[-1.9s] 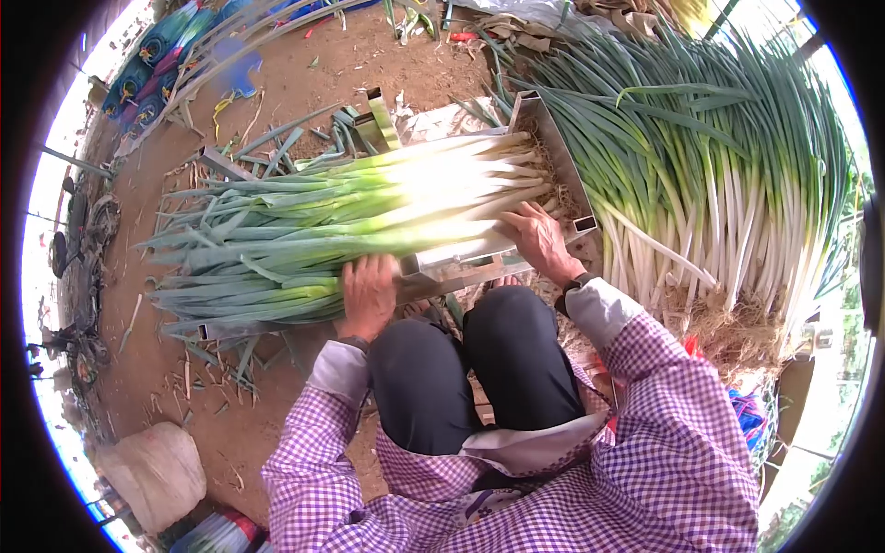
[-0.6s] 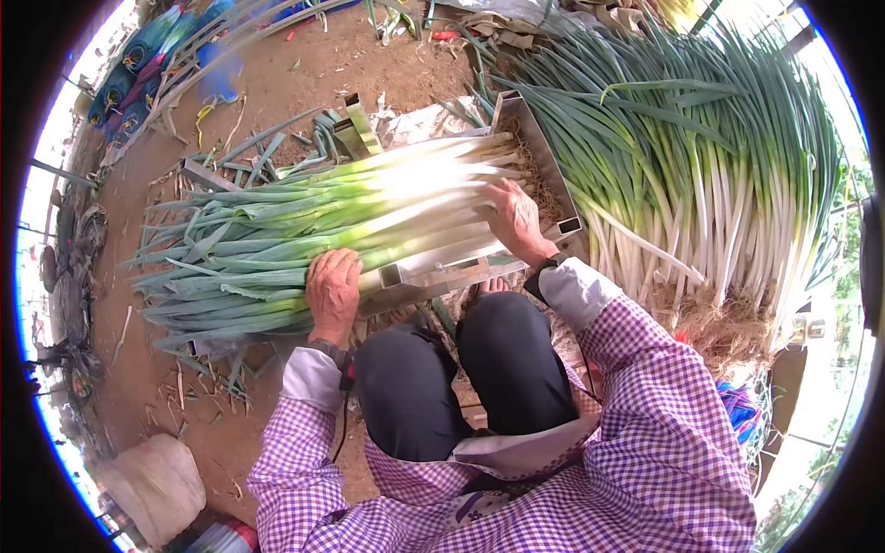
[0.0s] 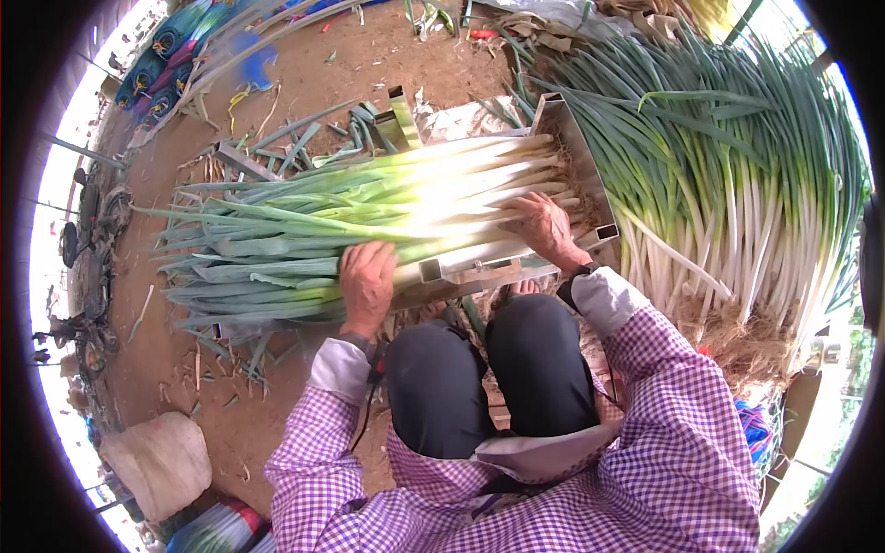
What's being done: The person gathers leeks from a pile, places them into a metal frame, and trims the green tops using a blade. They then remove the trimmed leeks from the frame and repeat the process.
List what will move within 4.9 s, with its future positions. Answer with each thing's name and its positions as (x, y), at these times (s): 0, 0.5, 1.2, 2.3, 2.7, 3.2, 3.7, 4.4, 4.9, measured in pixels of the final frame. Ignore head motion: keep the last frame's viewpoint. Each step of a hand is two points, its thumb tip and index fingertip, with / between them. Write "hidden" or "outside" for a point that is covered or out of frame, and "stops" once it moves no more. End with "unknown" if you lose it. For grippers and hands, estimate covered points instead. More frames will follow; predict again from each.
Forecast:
stack of aligned leeks: (380, 225) (378, 226) (386, 224) (378, 223) (383, 219) (405, 204) stops
left hand: (394, 258)/(391, 248) (375, 221)/(370, 199) (368, 231)/(362, 226) (366, 232)/(356, 201) (371, 230)/(365, 202) (375, 222)/(366, 199) (372, 219)/(365, 196) (389, 257)/(374, 201) (385, 259)/(374, 207)
right hand: (505, 227)/(506, 207) (502, 231)/(506, 215) (512, 193)/(514, 188) (516, 196)/(510, 186) (515, 200)/(512, 189) (514, 198)/(513, 192) (495, 217)/(499, 187) (493, 222)/(498, 188) (496, 225)/(501, 190)

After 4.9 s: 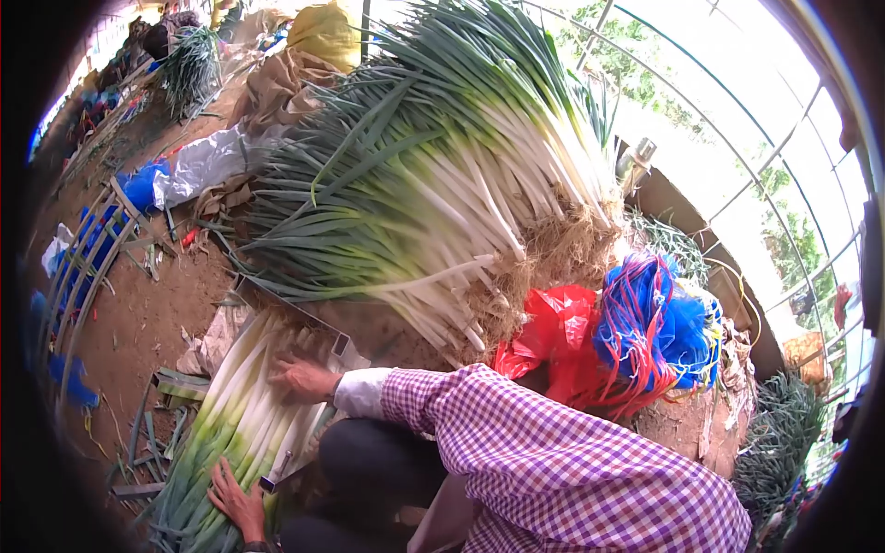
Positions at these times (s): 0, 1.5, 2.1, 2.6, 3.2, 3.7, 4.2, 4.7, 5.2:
bunch of thick leeks: hidden hidden (548, 130) (542, 116) (557, 229) (510, 346) (475, 378) (465, 349) (460, 339)
long outer leek leaf: hidden hidden hidden hidden (587, 183) (558, 235) (524, 240) (517, 259) (524, 250)
left hand: (258, 487)/(218, 462) (252, 478)/(216, 457) (243, 480)/(214, 462) (247, 488)/(214, 460) (461, 313)/(467, 309) (516, 336)/(535, 338) (487, 353)/(504, 361) (480, 364)/(485, 357) (474, 364)/(484, 354)
right hand: (286, 406)/(268, 378) (599, 205)/(599, 196) (562, 178)/(569, 173) (559, 166)/(564, 160) (587, 379)/(580, 366) (605, 475)/(596, 457) (597, 467)/(588, 446) (584, 440)/(571, 435) (569, 420)/(554, 420)

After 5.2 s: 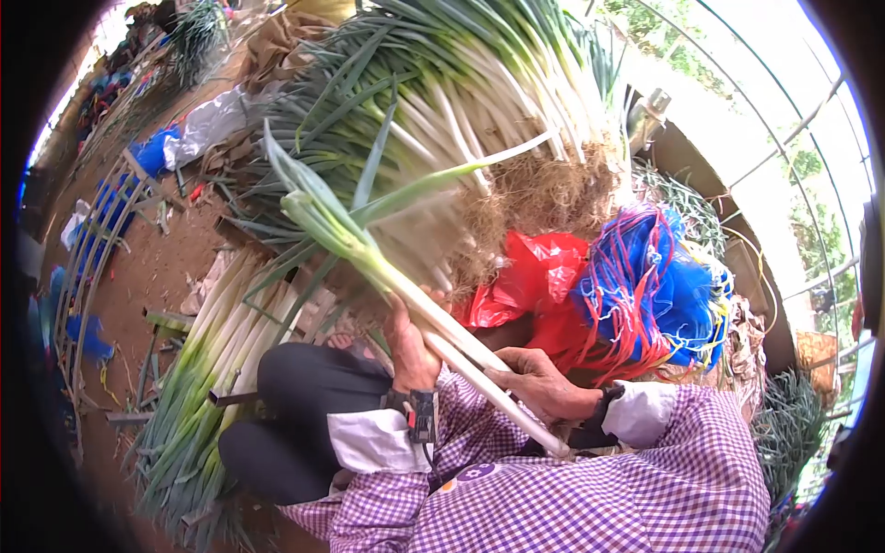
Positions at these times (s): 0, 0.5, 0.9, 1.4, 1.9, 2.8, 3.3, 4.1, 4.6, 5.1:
bunch of thick leeks: (376, 265) (376, 277) (375, 288) (368, 293) (372, 292) (396, 290) (387, 296) (392, 291) (394, 287) (403, 287)
long outer leek leaf: (449, 176) (451, 198) (438, 309) (508, 262) (604, 152) hidden hidden hidden hidden hidden
left hand: (389, 293)/(413, 286) (382, 300)/(411, 297) (377, 301)/(408, 297) (373, 297)/(398, 292) (385, 297)/(404, 295) (390, 285)/(405, 282) (389, 288)/(407, 283) (417, 288)/(413, 289) (421, 287)/(417, 288) (431, 286)/(423, 287)
right hand: (489, 373)/(479, 370) (488, 188)/(486, 181) (466, 335)/(465, 338) (590, 281)/(590, 292) (603, 154)/(596, 146) (511, 361)/(504, 353) (506, 398)/(503, 384) (508, 408)/(499, 384) (553, 145)/(564, 138) (556, 147)/(559, 155)

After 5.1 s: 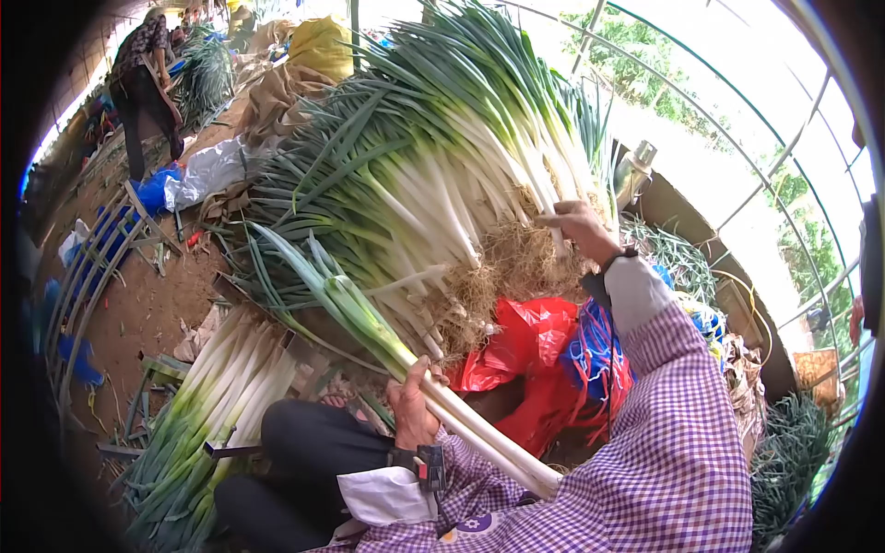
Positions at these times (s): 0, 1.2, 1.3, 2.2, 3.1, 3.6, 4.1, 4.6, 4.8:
bunch of thick leeks: (398, 359) (421, 383) (422, 381) (412, 379) (403, 377) (331, 376) (75, 392) (154, 408) (163, 401)
left hand: (425, 359)/(417, 359) (416, 360)/(423, 354) (416, 359)/(426, 353) (422, 371)/(415, 358) (393, 378)/(408, 353) (216, 354)/(248, 310) unknown
right hand: (544, 220)/(547, 226) (532, 456)/(525, 449) (533, 459)/(526, 452) (479, 474)/(477, 458) (504, 486)/(501, 464) (500, 456)/(498, 431) (175, 366)/(176, 340) (198, 355)/(192, 348) (208, 342)/(202, 336)

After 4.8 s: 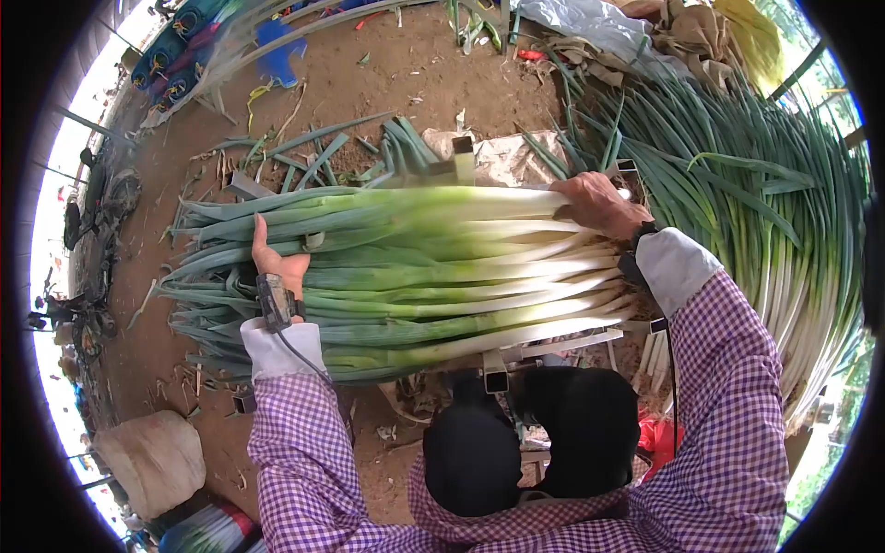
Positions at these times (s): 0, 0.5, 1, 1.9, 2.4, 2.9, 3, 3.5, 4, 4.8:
bunch of thick leeks: (422, 210) (418, 206) (433, 208) (463, 199) (428, 208) (426, 207) (426, 207) (421, 210) (422, 208) (443, 208)
short green leaf piece: hidden hidden hidden hidden hidden hidden hidden (377, 174) (343, 168) hidden
left hand: (257, 212)/(276, 203) (270, 228)/(264, 227) (394, 233)/(387, 186) (402, 230)/(394, 190) (399, 231)/(391, 188) (398, 231)/(391, 187) (399, 231)/(393, 186) (372, 179)/(346, 183) (308, 166)/(306, 158) (403, 215)/(398, 188)
right hand: (559, 214)/(555, 199) (556, 203)/(556, 190) (557, 202)/(558, 190) (530, 208)/(522, 178) (525, 205)/(529, 187) (474, 215)/(487, 188) stops

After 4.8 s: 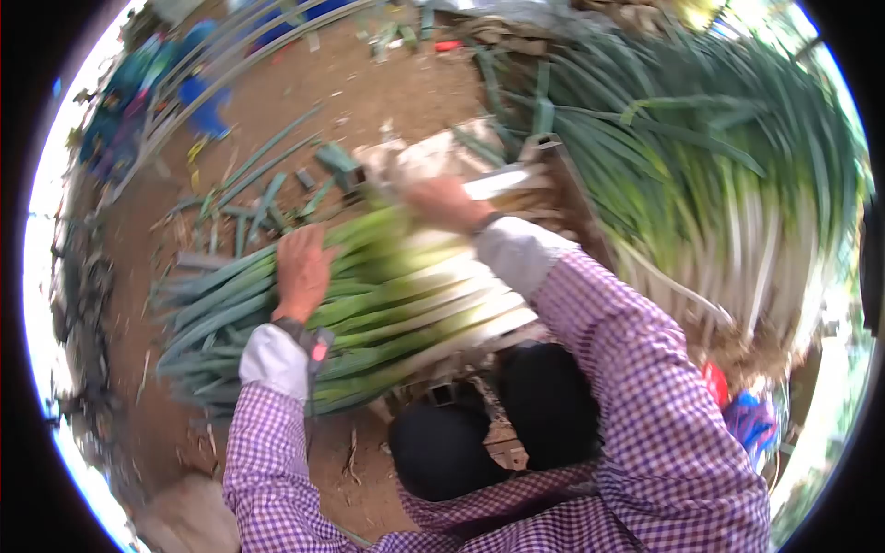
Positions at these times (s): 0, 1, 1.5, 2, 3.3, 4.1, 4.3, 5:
single thin leek: (639, 260) (632, 265) (607, 304) (591, 294) (608, 295) (620, 286) (626, 282) (618, 291)
left hand: (333, 250)/(321, 226) (542, 343)/(537, 282) (686, 346)/(677, 362) (668, 354)/(663, 363) (679, 360)/(669, 364) (692, 359)/(681, 363) (696, 356)/(684, 361) (691, 364)/(677, 369)
right hand: (406, 232)/(407, 205) (711, 320)/(710, 319) (699, 419)/(684, 420) (730, 368)/(726, 364) (696, 333)/(704, 319) (767, 297)/(775, 284) (777, 297)/(780, 284) (790, 310)/(793, 309)

